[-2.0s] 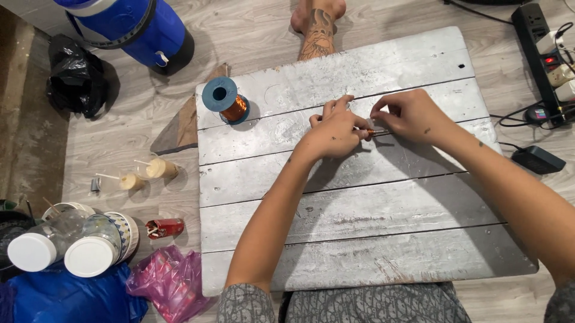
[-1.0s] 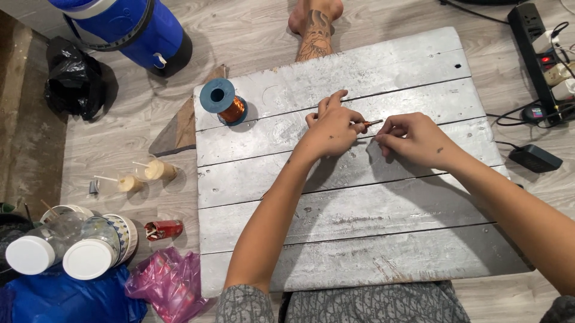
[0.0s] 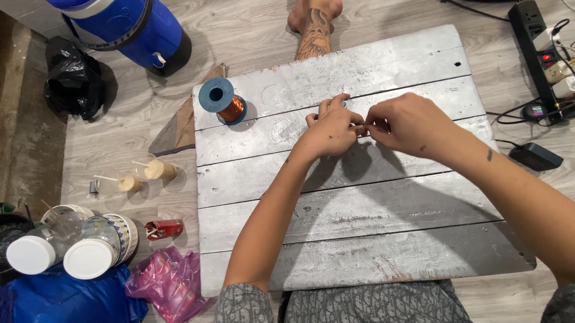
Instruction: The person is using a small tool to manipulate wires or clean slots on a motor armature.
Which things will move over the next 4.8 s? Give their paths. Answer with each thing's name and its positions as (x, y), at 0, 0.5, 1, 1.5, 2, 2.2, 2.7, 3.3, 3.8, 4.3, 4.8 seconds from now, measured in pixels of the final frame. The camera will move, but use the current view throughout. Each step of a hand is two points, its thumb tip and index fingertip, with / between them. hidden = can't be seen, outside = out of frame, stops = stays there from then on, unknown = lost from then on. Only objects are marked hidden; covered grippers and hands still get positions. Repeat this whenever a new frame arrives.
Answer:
copper-wound motor armature: (365, 128) (366, 125) (367, 123) (368, 128) (367, 127) (366, 128) (369, 132) (350, 150) (345, 149) (339, 148) (334, 147)
left hand: (361, 128)/(365, 130) (361, 126)/(364, 132) (362, 125)/(364, 129) (363, 130)/(366, 134) (361, 130)/(364, 130) (361, 131)/(364, 130) (362, 133)/(361, 132) (367, 130)/(365, 121) (373, 134)/(375, 121) (372, 139)/(370, 125) (350, 124)/(348, 136)
right hand: (374, 131)/(378, 128) (376, 137)/(380, 136) (371, 140)/(371, 139) (376, 120)/(373, 120) (377, 127)/(371, 121) (377, 126)/(369, 120) (376, 141)/(379, 134) (381, 144)/(383, 136) (380, 148)/(383, 137) (387, 141)/(388, 136) (384, 138)/(385, 135)

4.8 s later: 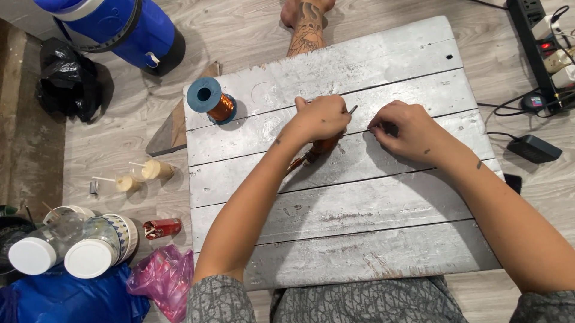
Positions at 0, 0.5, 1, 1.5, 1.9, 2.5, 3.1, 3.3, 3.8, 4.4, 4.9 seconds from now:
copper-wound motor armature: (325, 142) (312, 120) (301, 115) (322, 111) (322, 110) (320, 110) (303, 118) (305, 116) (303, 118) (302, 113) (301, 112)
left hand: (341, 118)/(340, 130) (330, 100)/(336, 109) (322, 93)/(324, 96) (344, 101)/(345, 99) (348, 105)/(345, 105) (347, 108)/(348, 105) (346, 103)/(350, 100) (348, 103)/(351, 102) (347, 110)/(349, 105) stops
right hand: (375, 132)/(376, 129) (366, 139)/(368, 135) (341, 133)/(344, 125) (365, 107)/(358, 94) (364, 102)/(363, 99) (366, 104)/(364, 102) (367, 105)/(366, 104) (369, 104)/(367, 104) (363, 113)/(363, 104) (365, 113)/(362, 106) (359, 115)/(360, 109)

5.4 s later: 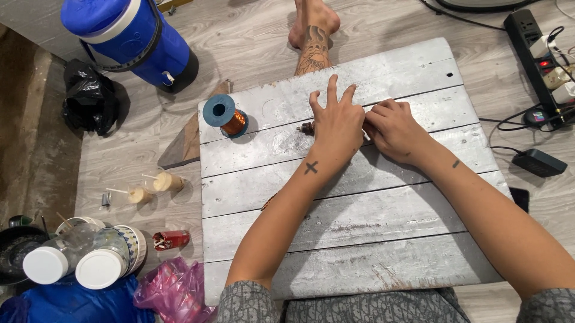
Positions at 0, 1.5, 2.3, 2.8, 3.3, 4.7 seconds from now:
copper-wound motor armature: (309, 128) (350, 121) (385, 100) (387, 101) (382, 103) (382, 103)
thin metal rod wrapped with copper wire: (269, 203) hidden (305, 172) (282, 176) (295, 170) (297, 167)
left hand: (354, 129)/(354, 120) (353, 134)/(357, 89) (304, 176)/(303, 170) (268, 177)/(267, 162) (296, 177)/(293, 164) (304, 170)/(306, 167)
right hand: (367, 130)/(366, 127) (367, 125)/(371, 129) (430, 98)/(428, 94) (417, 88)/(431, 74) (314, 166)/(318, 162) (329, 163)/(330, 162)

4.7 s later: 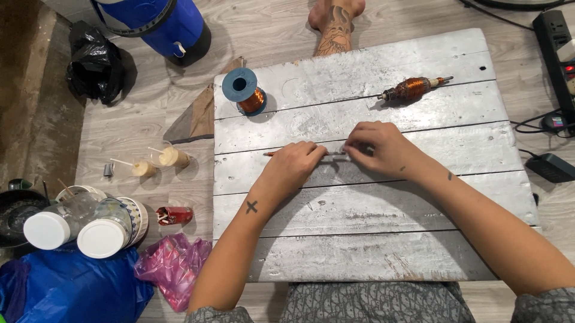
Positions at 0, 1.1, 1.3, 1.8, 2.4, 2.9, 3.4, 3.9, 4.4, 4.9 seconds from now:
thin metal rod wrapped with copper wire: (310, 153) (307, 135) (305, 134) (303, 136) (319, 150) (326, 163) (329, 157) (327, 163) (325, 151) (335, 169)
left hand: (319, 156)/(321, 153) (309, 138)/(311, 130) (308, 136)/(310, 131) (307, 138)/(312, 136) (323, 152)/(327, 148) (330, 170)/(329, 163) (322, 162)/(327, 158) (327, 170)/(324, 157) (322, 157)/(317, 147) (332, 170)/(328, 157)
right hand: (345, 150)/(346, 150) (343, 169)/(365, 175) (345, 173)/(366, 178) (347, 164)/(368, 170) (339, 158)/(335, 150) (352, 160)/(336, 158) (339, 163)/(341, 161) (343, 154)/(341, 150) (340, 162)/(342, 161) (345, 150)/(340, 149)

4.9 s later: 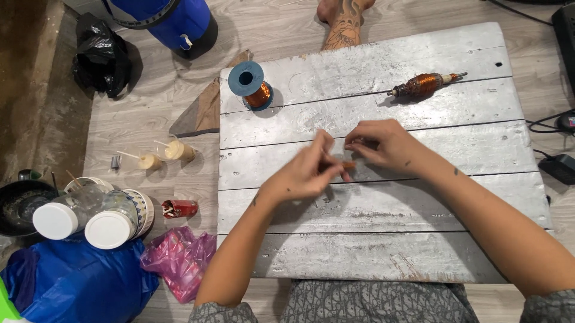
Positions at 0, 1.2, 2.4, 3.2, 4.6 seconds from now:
thin metal rod wrapped with copper wire: (341, 165) (328, 154) (329, 163) (320, 142) (330, 150)
left hand: (339, 166)/(335, 152) (332, 159)/(328, 150) (328, 169)/(328, 162) (319, 148)/(315, 139) (329, 158)/(326, 139)
right hand: (352, 146)/(348, 144) (348, 157)/(346, 154) (348, 157)/(353, 158) (339, 171)/(341, 168) (344, 171)/(346, 168)

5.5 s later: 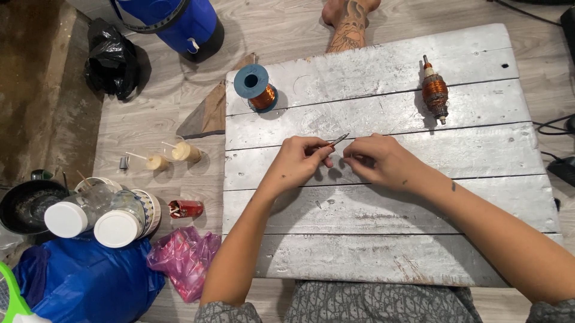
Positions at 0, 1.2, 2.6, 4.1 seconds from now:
thin metal rod wrapped with copper wire: (329, 145) (337, 156) (335, 142) (342, 162)
left hand: (329, 153)/(336, 153) (335, 158)/(341, 157) (336, 145)/(335, 147) (339, 167)/(338, 170)
right hand: (350, 163)/(348, 161) (351, 159)/(350, 156) (359, 150)/(357, 147) (355, 155)/(354, 152)

